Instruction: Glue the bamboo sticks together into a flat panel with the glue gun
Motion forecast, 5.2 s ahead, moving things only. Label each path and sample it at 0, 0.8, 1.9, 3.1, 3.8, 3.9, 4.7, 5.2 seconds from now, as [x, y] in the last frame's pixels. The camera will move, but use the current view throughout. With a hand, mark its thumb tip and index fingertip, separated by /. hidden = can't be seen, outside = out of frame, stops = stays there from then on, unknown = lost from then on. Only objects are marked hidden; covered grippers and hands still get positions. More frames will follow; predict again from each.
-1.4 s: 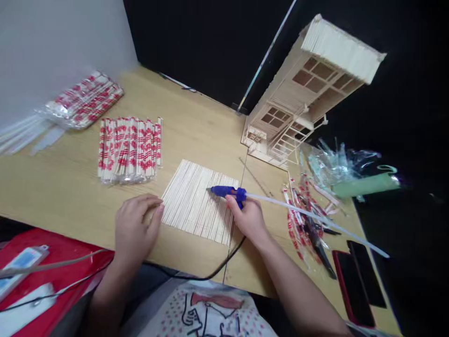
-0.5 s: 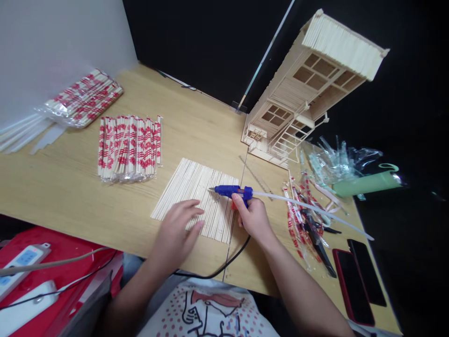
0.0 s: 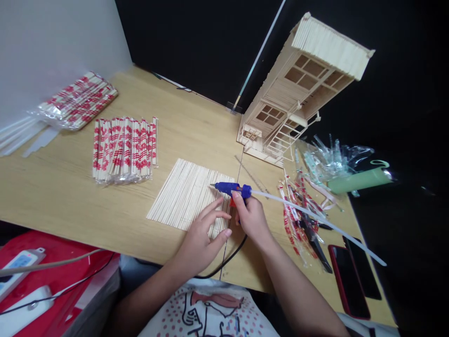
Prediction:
blue hot glue gun with glue stick: [233, 190] [229, 189] [227, 189] [245, 203] [242, 204] [243, 204] [243, 200] [240, 198]
left hand: [227, 229]/[231, 220] [149, 204]/[148, 198] [146, 202]/[146, 198] [254, 229]/[252, 238] [251, 231]/[252, 234] [251, 232]/[252, 235] [254, 217]/[251, 231] [247, 215]/[251, 231]
right hand: [233, 191]/[231, 212] [228, 189]/[229, 209] [225, 191]/[228, 210] [257, 219]/[244, 214] [303, 217]/[292, 240] [303, 217]/[294, 241] [291, 214]/[281, 234] [242, 208]/[229, 219]

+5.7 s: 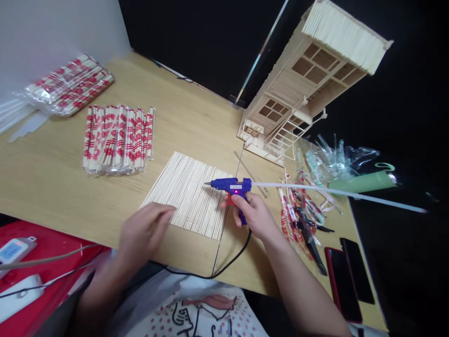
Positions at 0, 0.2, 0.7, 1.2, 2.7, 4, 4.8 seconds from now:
blue hot glue gun with glue stick: [232, 186] [230, 185] [229, 186] [229, 188] [233, 192] [239, 195] [242, 196]
left hand: [172, 214]/[176, 215] [131, 196]/[136, 195] [131, 196]/[134, 193] [129, 195]/[133, 193] stops
right hand: [231, 193]/[227, 204] [227, 191]/[227, 207] [225, 191]/[230, 212] [225, 194]/[231, 215] [231, 195]/[234, 215] [237, 199]/[239, 217] [238, 201]/[242, 222]

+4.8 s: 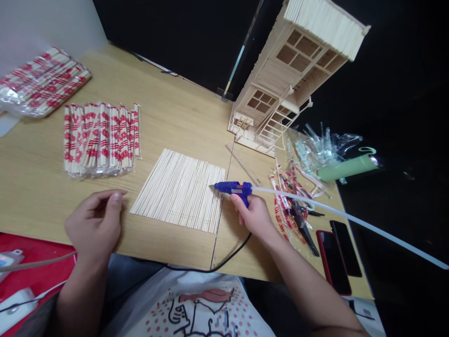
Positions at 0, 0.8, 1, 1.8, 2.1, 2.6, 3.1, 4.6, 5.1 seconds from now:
blue hot glue gun with glue stick: [234, 189] [236, 190] [237, 190] [240, 192] [241, 191] [241, 192] [244, 193] [257, 192] [254, 190]
right hand: [231, 194]/[237, 214] [234, 195]/[240, 215] [234, 196]/[240, 216] [237, 197]/[245, 222] [239, 195]/[240, 212] [239, 197]/[247, 220] [242, 196]/[243, 213] [258, 197]/[257, 218] [256, 194]/[252, 209]

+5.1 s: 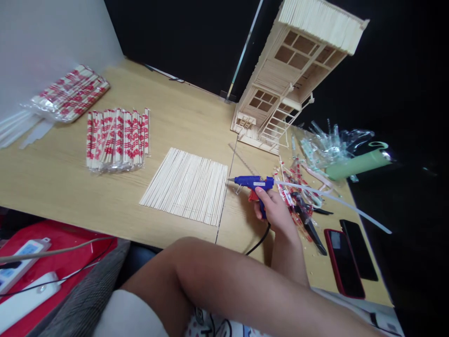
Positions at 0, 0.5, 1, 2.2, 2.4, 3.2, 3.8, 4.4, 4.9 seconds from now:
blue hot glue gun with glue stick: [254, 183] [248, 187] [248, 187] [246, 191] [246, 192] [249, 193] [247, 186] [184, 163] [178, 161]
right hand: [255, 186]/[252, 203] [248, 192]/[241, 202] [249, 189]/[242, 207] [245, 193]/[242, 213] [244, 195]/[244, 217] [247, 196]/[245, 214] [244, 189]/[243, 208] [180, 169]/[184, 183] [174, 164]/[185, 179]

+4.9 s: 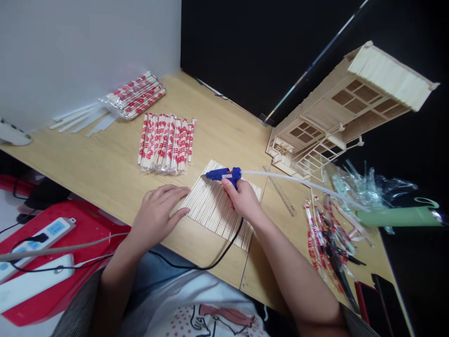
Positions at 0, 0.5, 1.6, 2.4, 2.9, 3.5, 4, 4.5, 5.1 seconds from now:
blue hot glue gun with glue stick: [224, 175] [225, 175] [240, 184] [255, 207] [258, 210] [268, 192] [230, 181] stops
left hand: [189, 208]/[189, 192] [189, 208]/[189, 192] [180, 204]/[183, 198] [267, 236]/[264, 242] [273, 239]/[273, 246] [252, 238]/[243, 250] [188, 203]/[188, 193] [190, 205]/[191, 194] [190, 205]/[191, 194]
right hand: [222, 178]/[226, 194] [222, 179]/[229, 195] [242, 187]/[231, 202] [333, 238]/[307, 242] [340, 240]/[315, 256] [267, 201]/[247, 207] [228, 185]/[225, 203] [222, 185]/[225, 202] [225, 187]/[226, 202]

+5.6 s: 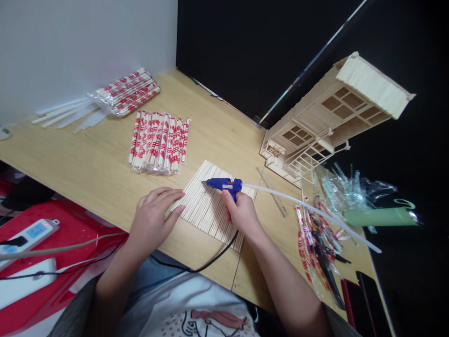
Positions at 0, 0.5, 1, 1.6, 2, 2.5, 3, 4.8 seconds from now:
blue hot glue gun with glue stick: [225, 185] [227, 187] [230, 190] [230, 190] [231, 190] [235, 191] [237, 194] [258, 213]
right hand: [222, 190]/[225, 207] [224, 192]/[224, 207] [227, 195]/[229, 213] [228, 194]/[229, 211] [229, 196]/[233, 215] [231, 196]/[234, 215] [235, 199]/[236, 216] [265, 217]/[247, 229]

